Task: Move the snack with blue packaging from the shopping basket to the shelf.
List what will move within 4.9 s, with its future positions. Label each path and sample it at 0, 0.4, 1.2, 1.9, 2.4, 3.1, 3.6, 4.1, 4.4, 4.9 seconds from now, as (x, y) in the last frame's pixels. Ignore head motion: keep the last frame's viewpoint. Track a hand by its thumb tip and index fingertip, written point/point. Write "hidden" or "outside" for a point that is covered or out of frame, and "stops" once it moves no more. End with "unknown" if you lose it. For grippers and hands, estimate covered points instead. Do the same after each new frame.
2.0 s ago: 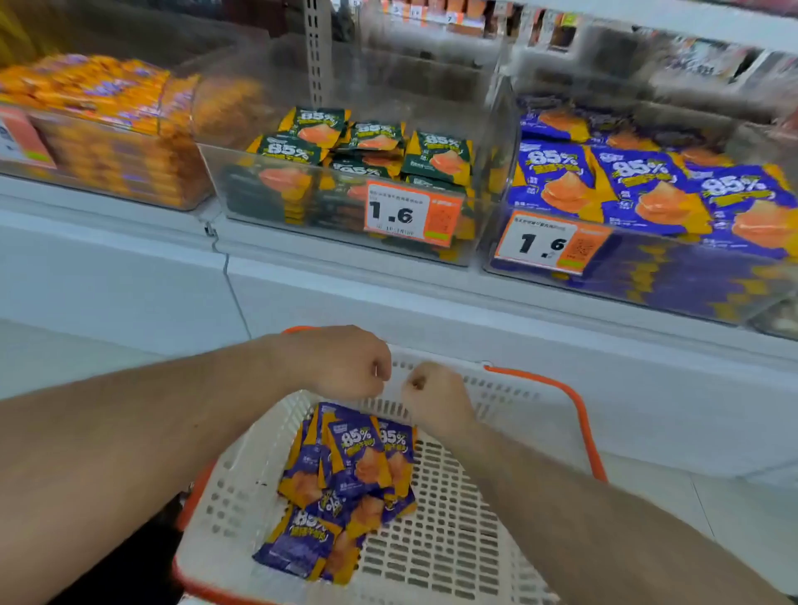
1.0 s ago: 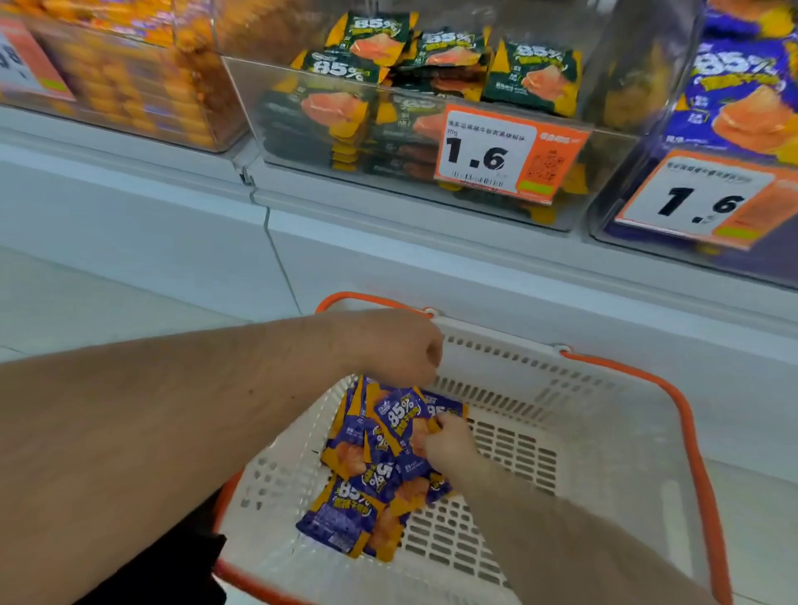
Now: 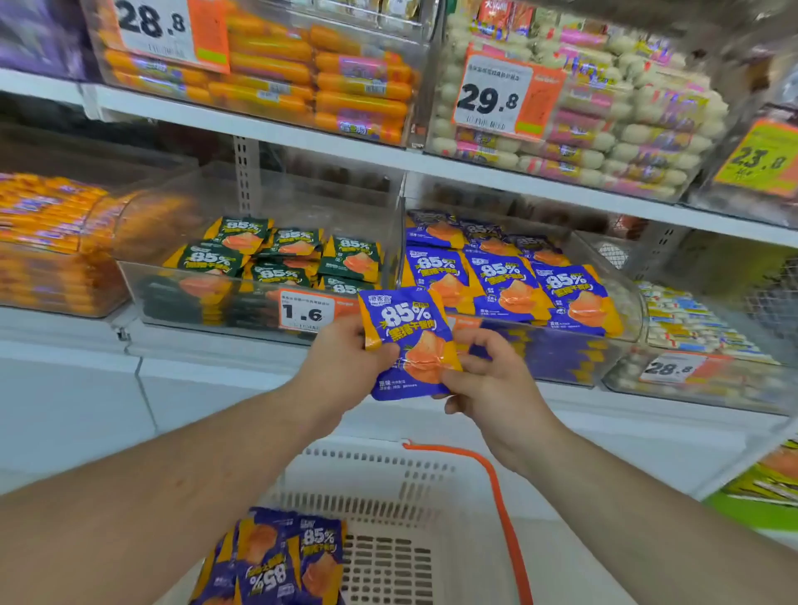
blue and yellow snack packet: (409, 343) (518, 244) (487, 224) (488, 234) stops
blue and yellow snack packet: (320, 556) (320, 556) (320, 556) (320, 556) (320, 556) (321, 550) (342, 550) (366, 431) (416, 368) (548, 271)
left hand: (394, 345)/(398, 335) (438, 264)/(418, 225) (434, 272)/(417, 241) (437, 277)/(419, 239) (323, 428)/(305, 442) (283, 478)/(292, 490) (291, 474)/(296, 483) (351, 413)/(294, 387) (403, 379)/(406, 360) (468, 290)/(452, 260)
right hand: (437, 373)/(447, 341) (536, 277)/(535, 248) (487, 236)/(506, 241) (491, 217)/(495, 237) (348, 409)/(365, 432) (314, 562)/(319, 571) (354, 544)/(358, 553) (399, 440)/(397, 436) (445, 383)/(451, 365) (566, 290)/(571, 262)

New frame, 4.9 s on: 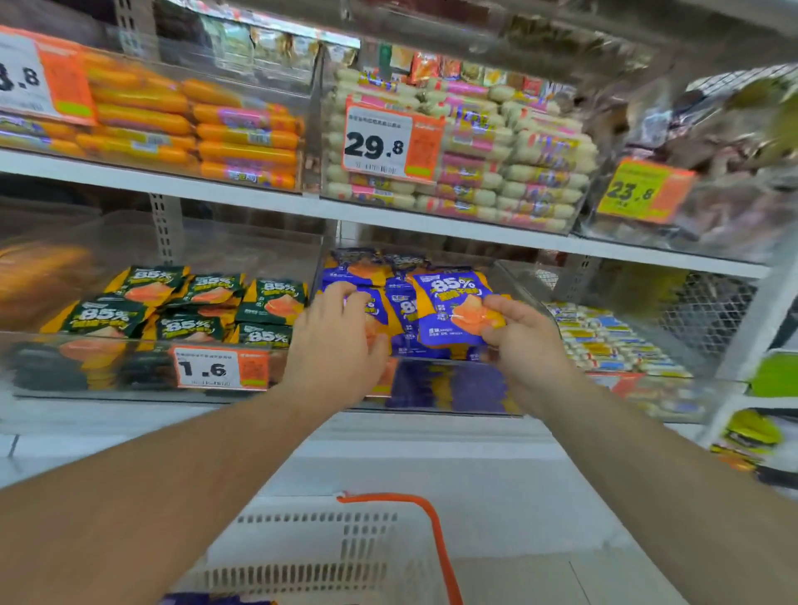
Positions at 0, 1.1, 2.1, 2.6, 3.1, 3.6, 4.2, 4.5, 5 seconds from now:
blue and yellow snack packet: (455, 308) (458, 272) (461, 283) stops
blue and yellow snack packet: outside outside outside outside outside outside (281, 522) (321, 427) (358, 301)
left hand: (377, 333)/(361, 303) (373, 315)/(348, 298) (356, 349)/(356, 324) (238, 509)/(255, 485) outside (199, 593)/(206, 581) (262, 552)/(237, 572) (298, 469)/(295, 444) (297, 400)/(295, 330)
right hand: (473, 326)/(477, 297) (444, 296)/(474, 297) (424, 296)/(422, 301) (285, 434)/(286, 445) outside outside (320, 541)/(307, 540) (355, 451)/(347, 414) (386, 322)/(375, 294)

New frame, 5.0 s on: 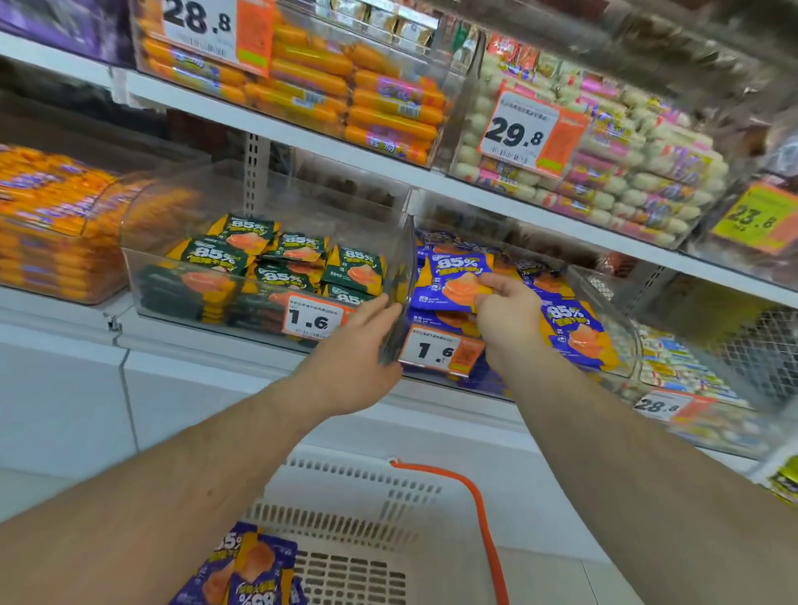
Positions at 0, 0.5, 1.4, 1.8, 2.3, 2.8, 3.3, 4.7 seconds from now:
blue and yellow snack packet: (454, 281) (440, 290) (445, 296) stops
blue and yellow snack packet: (258, 574) (258, 574) (258, 574) (261, 569) (293, 558) (331, 546) (427, 394) (513, 311)
left hand: (400, 362)/(403, 297) (403, 370)/(399, 304) (281, 506)/(287, 498) (252, 532)/(249, 535) (254, 521)/(260, 516) (296, 458)/(276, 477) (411, 407)/(413, 387) (372, 427)/(385, 380)
right hand: (481, 306)/(476, 277) (425, 301)/(459, 285) (345, 490)/(339, 492) (261, 596)/(284, 602) unknown

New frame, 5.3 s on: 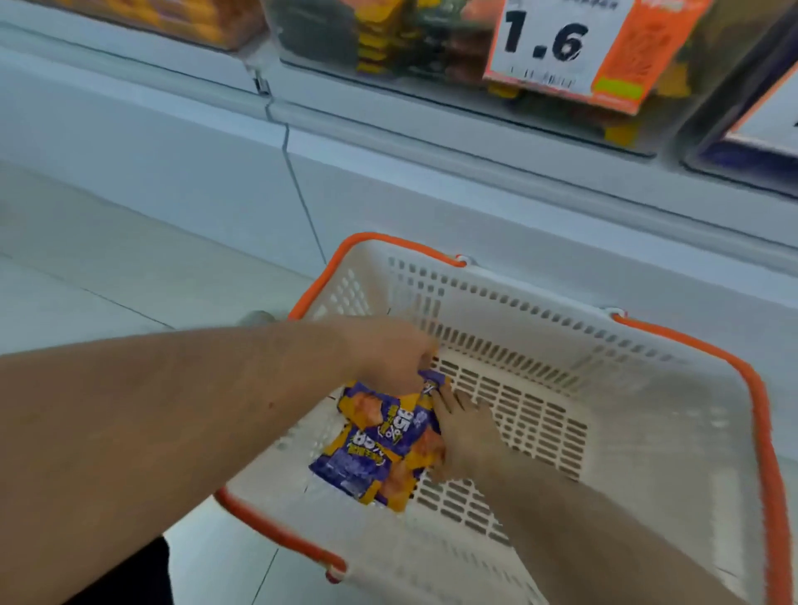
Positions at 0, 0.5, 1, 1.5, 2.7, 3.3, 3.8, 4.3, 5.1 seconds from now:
blue and yellow snack packet: (426, 443) (474, 442) (766, 327) hidden outside outside stops
blue and yellow snack packet: (404, 384) (404, 384) (404, 384) (404, 384) (404, 384) (404, 384) (404, 384) (401, 368) (739, 222)
left hand: (419, 372)/(413, 375) (451, 365)/(456, 362) (619, 290)/(592, 327) outside outside (765, 286)/outside (405, 347)/(410, 348) (377, 336)/(391, 333) (662, 249)/(644, 174)
right hand: (429, 465)/(434, 385) (502, 468)/(489, 459) outside/(744, 261) unknown

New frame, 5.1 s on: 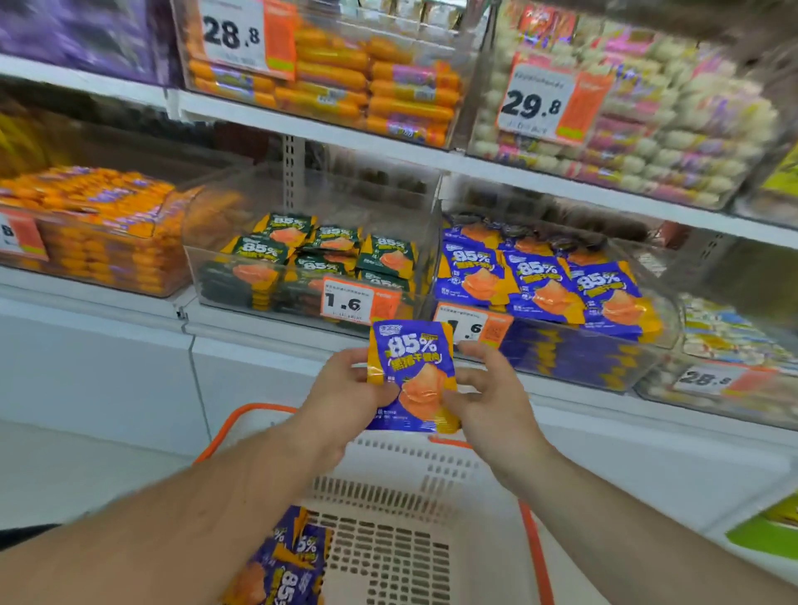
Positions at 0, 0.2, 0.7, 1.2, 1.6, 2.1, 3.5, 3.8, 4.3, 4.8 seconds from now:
blue and yellow snack packet: (413, 375) (461, 320) (488, 218) (467, 223) (464, 222) (473, 225) stops
blue and yellow snack packet: (288, 585) (288, 585) (288, 585) (288, 585) (288, 585) (288, 585) (394, 425) (469, 315) (538, 233) (521, 228)
left hand: (398, 389)/(387, 358) (445, 324)/(451, 307) (471, 296)/(441, 256) (470, 294)/(439, 245) (468, 299)/(436, 249) (329, 423)/(338, 402) (382, 431)/(384, 425) (462, 321)/(471, 310) (489, 279)/(456, 229) (490, 282)/(454, 223)
right hand: (440, 389)/(448, 353) (475, 352)/(478, 310) (509, 235)/(499, 223) (464, 235)/(486, 229) (466, 229)/(485, 232) (366, 423)/(361, 433) (411, 382)/(416, 360) (470, 354)/(485, 318) (560, 245)/(556, 232) (527, 238)/(535, 241)

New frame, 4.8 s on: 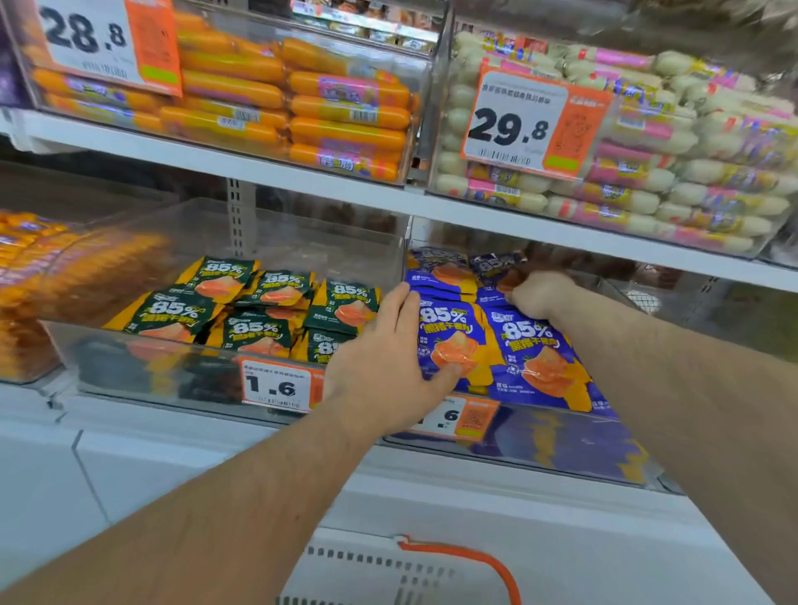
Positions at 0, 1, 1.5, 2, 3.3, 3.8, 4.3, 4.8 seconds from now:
blue and yellow snack packet: outside outside outside outside (593, 371) (586, 287) (567, 291) (589, 299)
left hand: (464, 357)/(416, 278) outside/(271, 594) outside outside (480, 343)/(466, 327) (460, 344)/(436, 310) (460, 340)/(435, 308) (449, 414)/(446, 374)
right hand: (510, 286)/(520, 289) (295, 584)/(289, 593) unknown

